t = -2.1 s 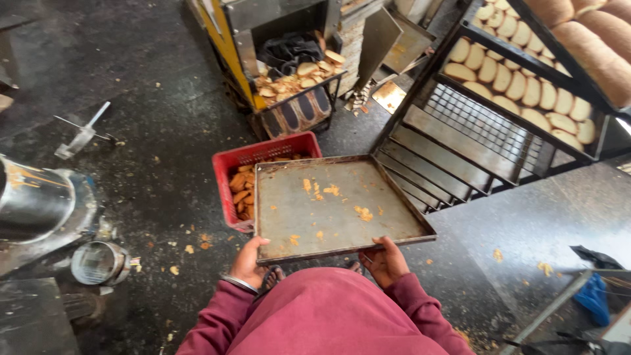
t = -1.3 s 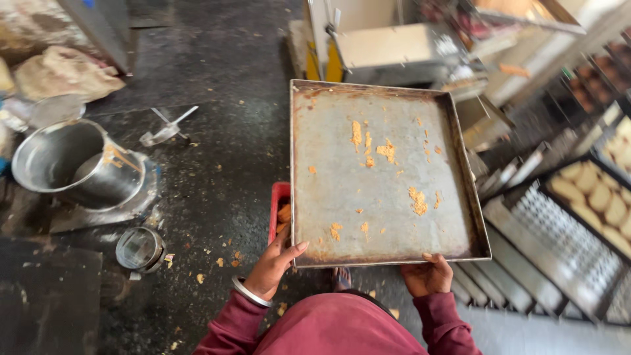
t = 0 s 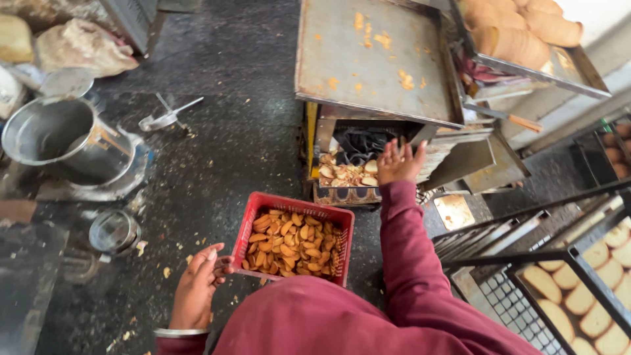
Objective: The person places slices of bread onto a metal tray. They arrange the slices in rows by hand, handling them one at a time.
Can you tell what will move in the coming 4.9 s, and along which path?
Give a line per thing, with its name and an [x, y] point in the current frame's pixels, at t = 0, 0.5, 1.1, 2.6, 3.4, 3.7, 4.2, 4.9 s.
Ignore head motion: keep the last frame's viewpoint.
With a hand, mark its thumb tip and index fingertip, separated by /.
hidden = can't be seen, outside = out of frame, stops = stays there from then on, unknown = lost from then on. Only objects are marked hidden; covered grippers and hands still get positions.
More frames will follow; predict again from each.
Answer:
tray of sliced bread loaves: [445, 246] [445, 246] [445, 246] outside outside outside [568, 291] outside
left hand: [210, 254]/[222, 247] [206, 211]/[220, 207] [224, 202]/[237, 202] [493, 197]/[491, 206] [343, 296]/[352, 294] [296, 269]/[335, 266] [347, 236]/[336, 222] outside
right hand: [427, 145]/[409, 143] [423, 209]/[415, 205] [401, 228]/[396, 225] [515, 266]/[497, 257] [581, 239]/[553, 226] [620, 223]/[566, 200] outside/[591, 278] [476, 238]/[426, 236]

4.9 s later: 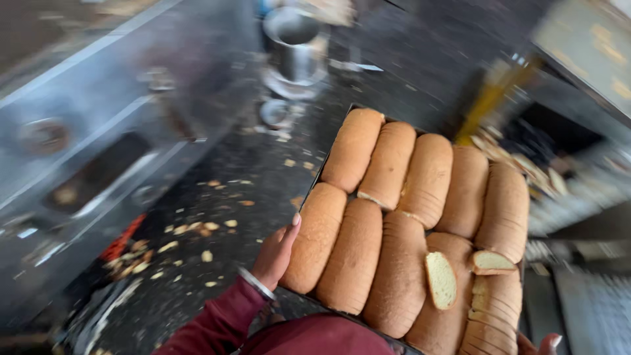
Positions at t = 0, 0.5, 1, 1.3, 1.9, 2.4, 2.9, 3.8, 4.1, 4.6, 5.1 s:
tray of sliced bread loaves: [414, 227] [116, 187] outside outside outside outside outside outside outside outside outside
left hand: [297, 218]/[310, 232] [8, 311]/[54, 291] outside outside outside outside outside outside outside outside outside
right hand: [573, 316]/[507, 291] [313, 165]/[291, 184] [119, 28]/[106, 71] outside/[48, 22] outside outside outside outside outside outside outside

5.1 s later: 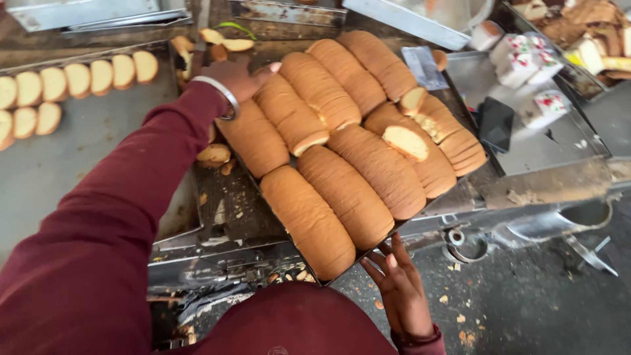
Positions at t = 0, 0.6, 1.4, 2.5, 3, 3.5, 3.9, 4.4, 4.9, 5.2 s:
tray of sliced bread loaves: [350, 140] [336, 159] [358, 140] [362, 144] stops
left hand: [277, 67]/[243, 63] [221, 152]/[197, 112] [300, 249]/[255, 175] [232, 282]/[191, 243] [104, 290]/[93, 270] [130, 256]/[113, 222] [119, 251]/[103, 223] [123, 236]/[118, 219] [135, 247]/[123, 237] [135, 251]/[126, 241]
right hand: [395, 259]/[395, 233] [497, 219]/[442, 201] [501, 199]/[488, 178] [343, 249]/[366, 219] [298, 239]/[327, 225] [317, 245]/[355, 230] [301, 243]/[351, 228] [303, 241]/[358, 230] [302, 241]/[358, 225] [304, 235]/[353, 219]

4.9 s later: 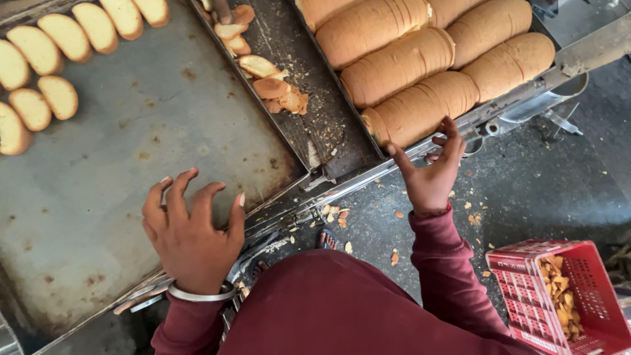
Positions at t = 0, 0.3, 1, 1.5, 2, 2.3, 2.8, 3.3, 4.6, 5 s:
stack of bread slices: [407, 116] [407, 116] [415, 106] [429, 104] [366, 96] [247, 127] [137, 62] [175, 79] [104, 97] [82, 114]
left hand: [238, 198]/[220, 189] [239, 201]/[223, 194] [237, 198]/[222, 193] [234, 201]/[218, 195] [244, 193]/[224, 195] [222, 257]/[188, 228] outside outside outside outside
right hand: [389, 149]/[449, 117] [392, 142]/[450, 110] [391, 124]/[427, 86] [413, 124]/[465, 65] [400, 104]/[405, 16] [265, 101]/[244, 56] [161, 99]/[176, 79] [191, 32]/outside [126, 138]/[95, 65] [104, 148]/[45, 82]

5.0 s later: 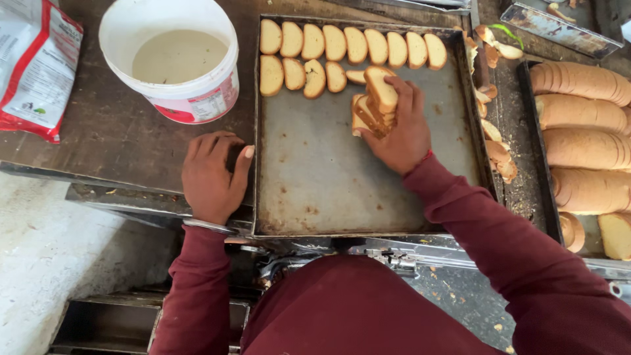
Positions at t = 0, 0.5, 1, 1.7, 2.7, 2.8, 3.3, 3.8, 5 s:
stack of bread slices: [377, 104] [393, 91] [389, 56] [390, 57] [387, 56] [388, 57] [387, 56] [384, 49] [393, 62]
bread slice: [358, 76] [358, 76] [358, 76] [358, 76] [349, 67] [349, 66] [343, 75] stops
left hand: [249, 148]/[240, 145] [248, 147]/[234, 143] [246, 146]/[233, 144] [331, 74]/[341, 48] [326, 76]/[356, 49] [328, 75]/[359, 45] [343, 90]/[356, 54] [336, 112]/[332, 73] [248, 132]/[235, 126]
right hand: [361, 129]/[387, 78] [375, 114]/[406, 67] [372, 77]/[406, 31] [375, 87]/[403, 35] [374, 88]/[402, 35] [374, 86]/[403, 34] [374, 89]/[404, 34] [365, 74]/[398, 28] [379, 84]/[411, 41]

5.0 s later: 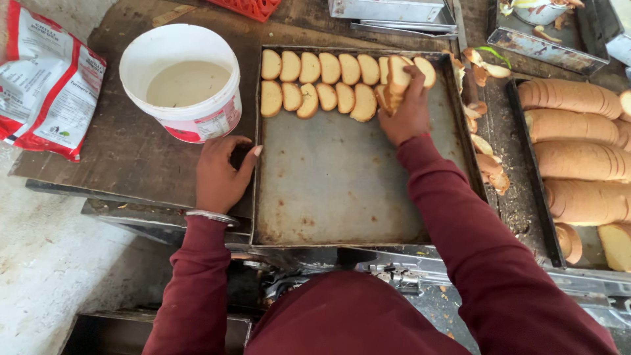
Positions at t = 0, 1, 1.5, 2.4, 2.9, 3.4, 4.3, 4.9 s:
stack of bread slices: [393, 85] [423, 92] [444, 86] [440, 95] [420, 158] [345, 165] [275, 127] [289, 121]
right hand: [381, 106]/[409, 66] [410, 110]/[438, 74] [430, 105]/[466, 74] [429, 121]/[440, 75] [413, 189]/[416, 141] [355, 201]/[331, 157] [278, 153]/[262, 111] [286, 149]/[277, 109]

